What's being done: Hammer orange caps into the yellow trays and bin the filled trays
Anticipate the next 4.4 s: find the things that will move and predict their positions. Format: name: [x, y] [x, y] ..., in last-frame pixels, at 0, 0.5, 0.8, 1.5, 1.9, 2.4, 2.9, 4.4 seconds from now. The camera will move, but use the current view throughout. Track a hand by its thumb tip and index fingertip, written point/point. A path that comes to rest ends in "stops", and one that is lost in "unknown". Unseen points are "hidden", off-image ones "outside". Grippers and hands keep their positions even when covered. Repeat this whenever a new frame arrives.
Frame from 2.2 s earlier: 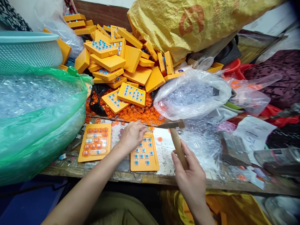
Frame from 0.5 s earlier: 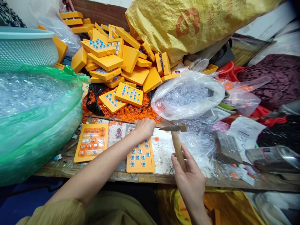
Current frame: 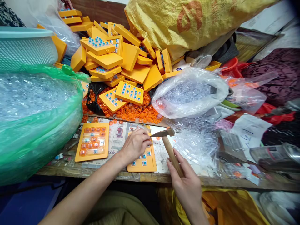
wooden-handled hammer: [172, 156] [171, 157] [179, 154] [178, 164] [179, 164] [172, 163] [178, 164] [179, 166]
left hand: [151, 142]/[151, 144] [149, 137]/[150, 136] [132, 119]/[134, 121] [150, 147]/[152, 150] [149, 145]/[153, 139] [148, 147]/[151, 132] [137, 128]/[140, 127] [141, 127]/[144, 129]
right hand: [170, 161]/[172, 149] [174, 161]/[170, 148] [174, 156]/[178, 146] [175, 170]/[178, 156] [177, 172]/[179, 159] [175, 171]/[170, 157] [174, 167]/[177, 156] [174, 171]/[177, 159]

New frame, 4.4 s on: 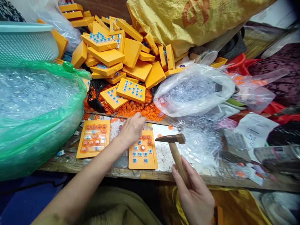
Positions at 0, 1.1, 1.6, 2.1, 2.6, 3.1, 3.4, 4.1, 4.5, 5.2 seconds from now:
wooden-handled hammer: [180, 165] [159, 172] [158, 171] [178, 166] [170, 176] [170, 175] [176, 169] [181, 177] [169, 175] [182, 170]
left hand: [142, 125]/[145, 127] [134, 156]/[133, 137] [133, 153]/[129, 133] [136, 120]/[141, 118] [142, 156]/[145, 154] [141, 156]/[143, 155] [133, 130]/[134, 129] [150, 158]/[152, 159] [149, 156]/[151, 155] [134, 120]/[137, 120]
right hand: [175, 170]/[178, 157] [167, 182]/[159, 167] [167, 181]/[158, 167] [174, 171]/[177, 159] [172, 182]/[172, 171] [174, 183]/[170, 170] [173, 176]/[173, 163] [178, 184]/[179, 172] [176, 185]/[169, 173] [177, 174]/[183, 165]

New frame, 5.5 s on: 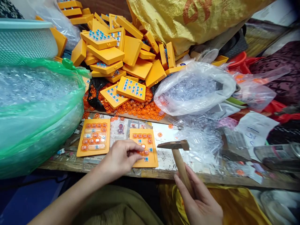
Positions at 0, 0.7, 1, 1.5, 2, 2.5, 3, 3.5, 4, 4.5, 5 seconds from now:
wooden-handled hammer: [183, 171] [167, 179] [163, 178] [160, 178] [165, 180] [160, 176] [167, 163] stops
left hand: [141, 153]/[145, 152] [136, 162]/[140, 160] [135, 162]/[138, 158] [133, 161]/[137, 153] [135, 162]/[135, 149] [135, 158]/[134, 145] [133, 144]/[125, 135] [135, 141]/[136, 133] [136, 142]/[134, 131] [137, 142]/[136, 133] [132, 135]/[132, 132]
right hand: [178, 176]/[183, 166] [169, 188]/[168, 174] [165, 186]/[161, 171] [166, 189]/[163, 175] [168, 189]/[167, 177] [169, 190]/[161, 176] [159, 145]/[154, 136] [180, 124]/[171, 123] [156, 141]/[156, 138] [149, 144]/[156, 141] [158, 116]/[165, 106]

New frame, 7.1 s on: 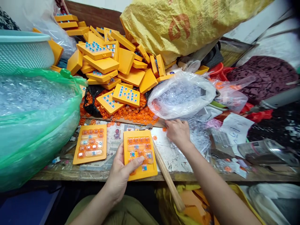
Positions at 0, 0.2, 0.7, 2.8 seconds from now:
yellow tray: [140, 154] [139, 154] [135, 149] [129, 162]
left hand: [143, 154]/[129, 137] [141, 157]/[129, 138] [144, 170]/[122, 136] [137, 164]/[125, 140]
right hand: [170, 126]/[166, 126] [162, 124]/[163, 123] [145, 165]/[147, 165] [20, 105]/[15, 100]

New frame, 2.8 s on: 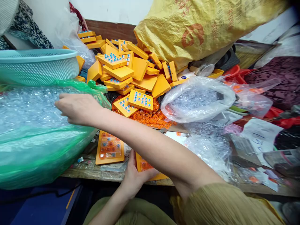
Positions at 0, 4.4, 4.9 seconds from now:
yellow tray: [149, 165] [64, 194] [64, 194]
yellow tray: [141, 100] [141, 100] [140, 127]
left hand: [158, 168]/[142, 144] [125, 170]/[128, 159] [132, 122]/[124, 117]
right hand: [61, 111]/[60, 107] [148, 103]/[149, 103] [147, 144]/[148, 133]

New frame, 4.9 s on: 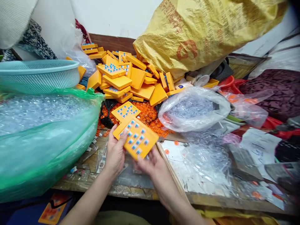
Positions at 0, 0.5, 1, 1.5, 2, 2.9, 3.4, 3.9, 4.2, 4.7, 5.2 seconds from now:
wooden-handled hammer: [170, 167] [167, 161] [173, 172] [164, 164] [165, 163] [163, 168] [168, 165] [170, 172] [172, 171] [171, 168] [171, 172]
yellow tray: [136, 136] [143, 163] [143, 163] [146, 164] [148, 163] [147, 165] stops
orange cap: hidden hidden hidden hidden hidden hidden hidden [131, 148] [143, 150] stops
left hand: [127, 131]/[120, 125] [141, 141]/[140, 137] [135, 136]/[139, 134] [137, 139]/[141, 138] [134, 140]/[138, 140] [137, 152]/[140, 137] [127, 138]/[130, 137] [131, 149]/[135, 145] [143, 152]/[145, 137] [132, 138]/[135, 138] [128, 136]/[128, 137]
right hand: [142, 155]/[144, 143] [166, 163]/[166, 152] [171, 179]/[172, 171] [154, 172]/[161, 158] [155, 171]/[162, 156] [164, 175]/[159, 158] [166, 170]/[167, 157] [168, 177]/[168, 164] [169, 177]/[167, 160] [167, 173]/[168, 159] [167, 177]/[168, 164]

